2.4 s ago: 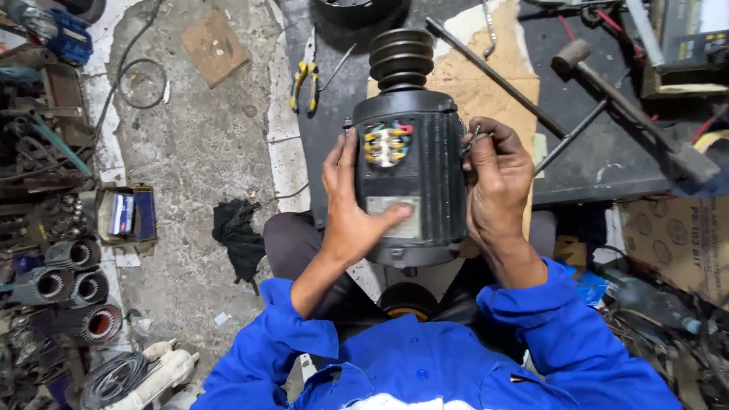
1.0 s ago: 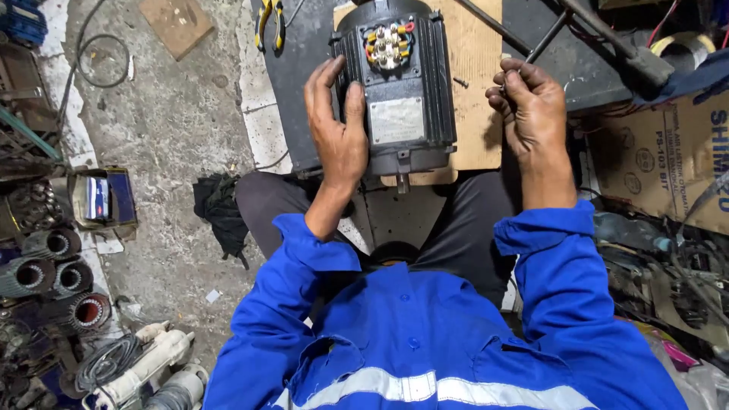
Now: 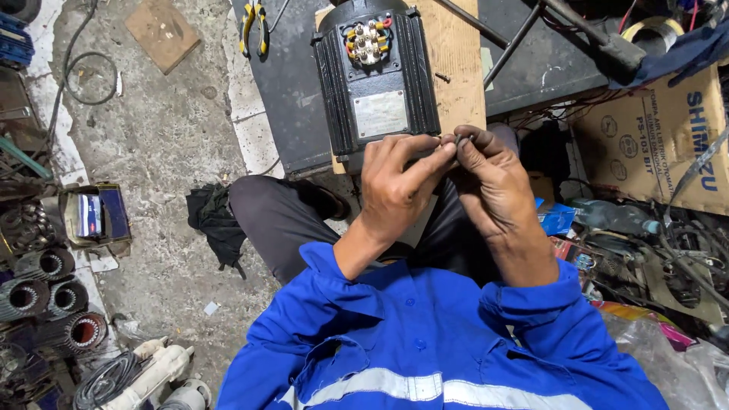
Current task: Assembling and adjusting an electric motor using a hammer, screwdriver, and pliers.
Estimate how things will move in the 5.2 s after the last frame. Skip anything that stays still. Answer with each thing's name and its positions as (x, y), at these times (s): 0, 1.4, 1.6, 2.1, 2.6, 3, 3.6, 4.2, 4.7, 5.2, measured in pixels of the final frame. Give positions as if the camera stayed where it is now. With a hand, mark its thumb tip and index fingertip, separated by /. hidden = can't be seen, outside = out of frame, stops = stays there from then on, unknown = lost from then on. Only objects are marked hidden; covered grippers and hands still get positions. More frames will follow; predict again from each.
metal hammer: (581, 23) (581, 23) (581, 23) (581, 23) (581, 23) (581, 23) (581, 23) (581, 23) (581, 23) (544, 92)
small steel bolt: (458, 141) (439, 151) (439, 150) (441, 148) (440, 145) (440, 145) (437, 150) (423, 141) hidden hidden
small steel bolt: (441, 141) (370, 94) (371, 93) (377, 92) (378, 92) (379, 92) (374, 97) (401, 121) (340, 113) (330, 102)
left hand: (448, 158)/(456, 147) (366, 116)/(366, 106) (369, 114)/(367, 105) (375, 112)/(371, 104) (377, 112)/(373, 104) (377, 112)/(373, 104) (370, 115)/(365, 108) (401, 140)/(407, 122) (341, 116)/(346, 115) (330, 105)/(332, 104)
right hand: (462, 143)/(459, 133) (440, 159)/(444, 148) (438, 156)/(444, 147) (438, 149)/(442, 152) (442, 147)/(439, 151) (443, 147)/(439, 154) (437, 155)/(438, 160) (427, 145)/(434, 141) unknown

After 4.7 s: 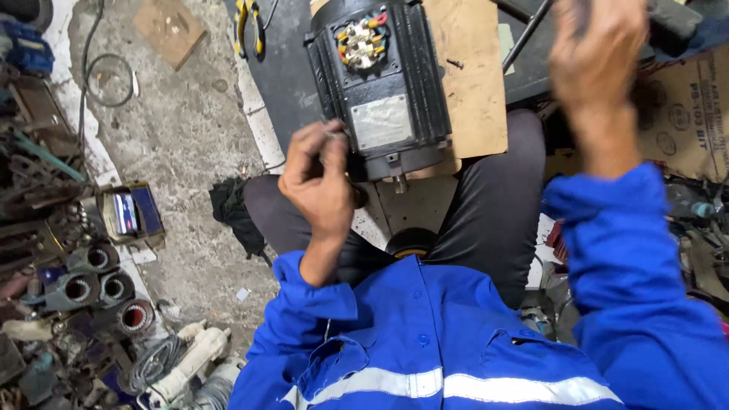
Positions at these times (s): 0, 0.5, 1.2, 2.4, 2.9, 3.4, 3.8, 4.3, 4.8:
metal hammer: (666, 20) (583, 115) (503, 206) (498, 238) (487, 237) (482, 238) (492, 234) (488, 233) (532, 73)
small steel bolt: (334, 134) (323, 120) (325, 119) (325, 122) (326, 121) (325, 121) (320, 121) stops
left hand: (335, 137)/(340, 136) (323, 124)/(326, 121) (329, 122)/(328, 113) (327, 124)/(327, 116) (329, 123)/(327, 115) (328, 123)/(326, 115) (325, 122)/(324, 116) (324, 124)/(322, 116) (320, 126)/(321, 117)

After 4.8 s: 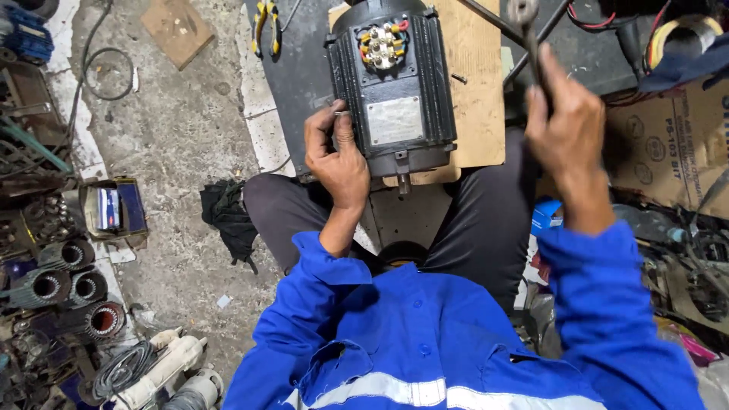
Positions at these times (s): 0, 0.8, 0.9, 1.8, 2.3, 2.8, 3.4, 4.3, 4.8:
metal hammer: (540, 85) (543, 60) stops
small steel bolt: (341, 113) (327, 128) (354, 150) (368, 145) stops
left hand: (342, 117)/(343, 109) (325, 133)/(333, 119) (352, 152)/(363, 144) (391, 166)/(376, 143) (389, 165)/(378, 145) stops
right hand: (535, 91)/(546, 46) (498, 103)/(485, 97) (448, 164)/(439, 155) (463, 168)/(464, 162) (455, 159)/(460, 156) (451, 159)/(458, 157) stops

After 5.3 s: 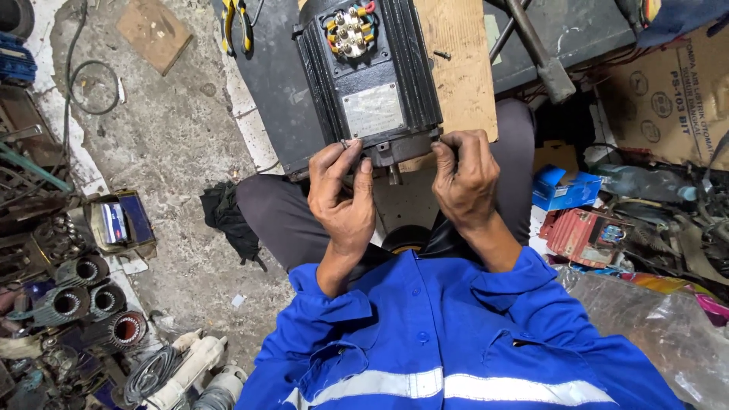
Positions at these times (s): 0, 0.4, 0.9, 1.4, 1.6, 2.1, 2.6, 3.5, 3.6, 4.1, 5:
metal hammer: (529, 33) (529, 33) (529, 33) (529, 33) (510, 2) outside outside outside outside hidden hidden
T-handle socket wrench: (499, 6) (499, 6) (499, 6) (499, 6) (499, 6) (499, 6) outside (524, 111) (515, 154) (469, 254) (432, 261)
small steel bolt: (345, 145) (345, 144) (341, 142) hidden hidden hidden hidden (307, 96) stops
left hand: (364, 161)/(356, 144) (364, 161)/(357, 144) (354, 156)/(350, 142) (284, 108)/(276, 94) (299, 100)/(295, 88) (313, 99)/(311, 85) (314, 99)/(312, 84) (280, 105)/(262, 89) (278, 129)/(268, 118) (449, 179)/(458, 152) (440, 171)/(450, 141)
right hand: (437, 142)/(445, 141) (437, 141)/(444, 144) (437, 143)/(443, 146) (500, 55)/(503, 47) (527, 38)/(533, 15) outside outside (543, 174)/(535, 162) (536, 222)/(525, 213) (503, 295)/(497, 294) (480, 304)/(487, 291)

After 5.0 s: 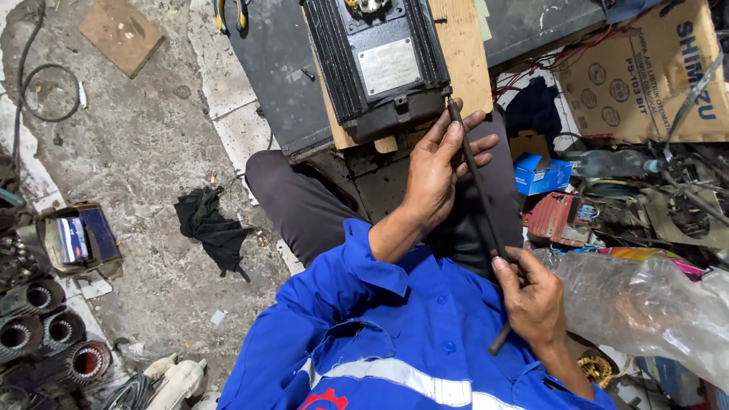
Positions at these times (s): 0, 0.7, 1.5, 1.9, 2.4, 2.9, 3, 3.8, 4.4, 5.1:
T-handle socket wrench: (480, 188) (471, 188) (476, 197) (477, 212) (488, 236) (489, 253) (492, 262) (494, 242) (488, 247) (481, 252)
left hand: (458, 127)/(462, 102) (469, 143)/(488, 131) (477, 143)/(487, 135) (489, 193)/(505, 178) (502, 196)/(503, 192) (494, 201)/(498, 195) (495, 202)/(497, 198) (502, 201)/(490, 201) (498, 201)/(496, 194) (480, 193)/(493, 189)
right hand: (498, 264)/(501, 253) (510, 260)/(484, 254) (506, 283)/(520, 260) (517, 278)/(507, 253) (520, 304)/(531, 287) (549, 322)/(567, 315) (527, 328)/(575, 323) (541, 288)/(514, 295) (536, 298)/(520, 289) (527, 300)/(496, 296)

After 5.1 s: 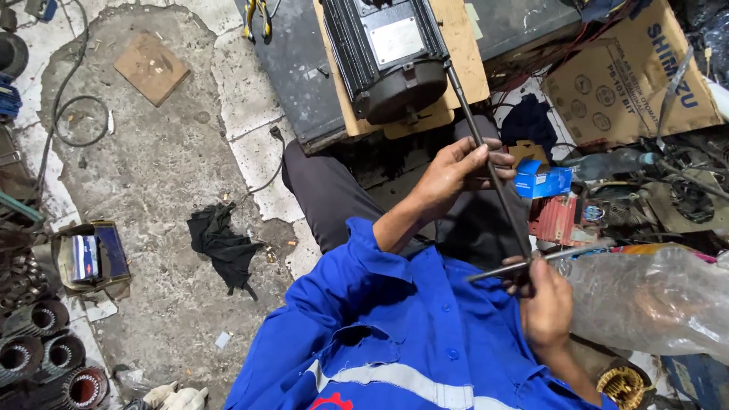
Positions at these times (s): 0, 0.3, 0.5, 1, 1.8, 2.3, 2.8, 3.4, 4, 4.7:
right hand: (540, 259)/(510, 261) (520, 268)/(547, 250) (520, 260)/(525, 248) (533, 256)/(530, 258) (516, 259)/(537, 241) (523, 264)/(552, 243) (530, 261)/(533, 253) (535, 246)/(510, 254) (510, 260)/(536, 248) (513, 262)/(536, 244)

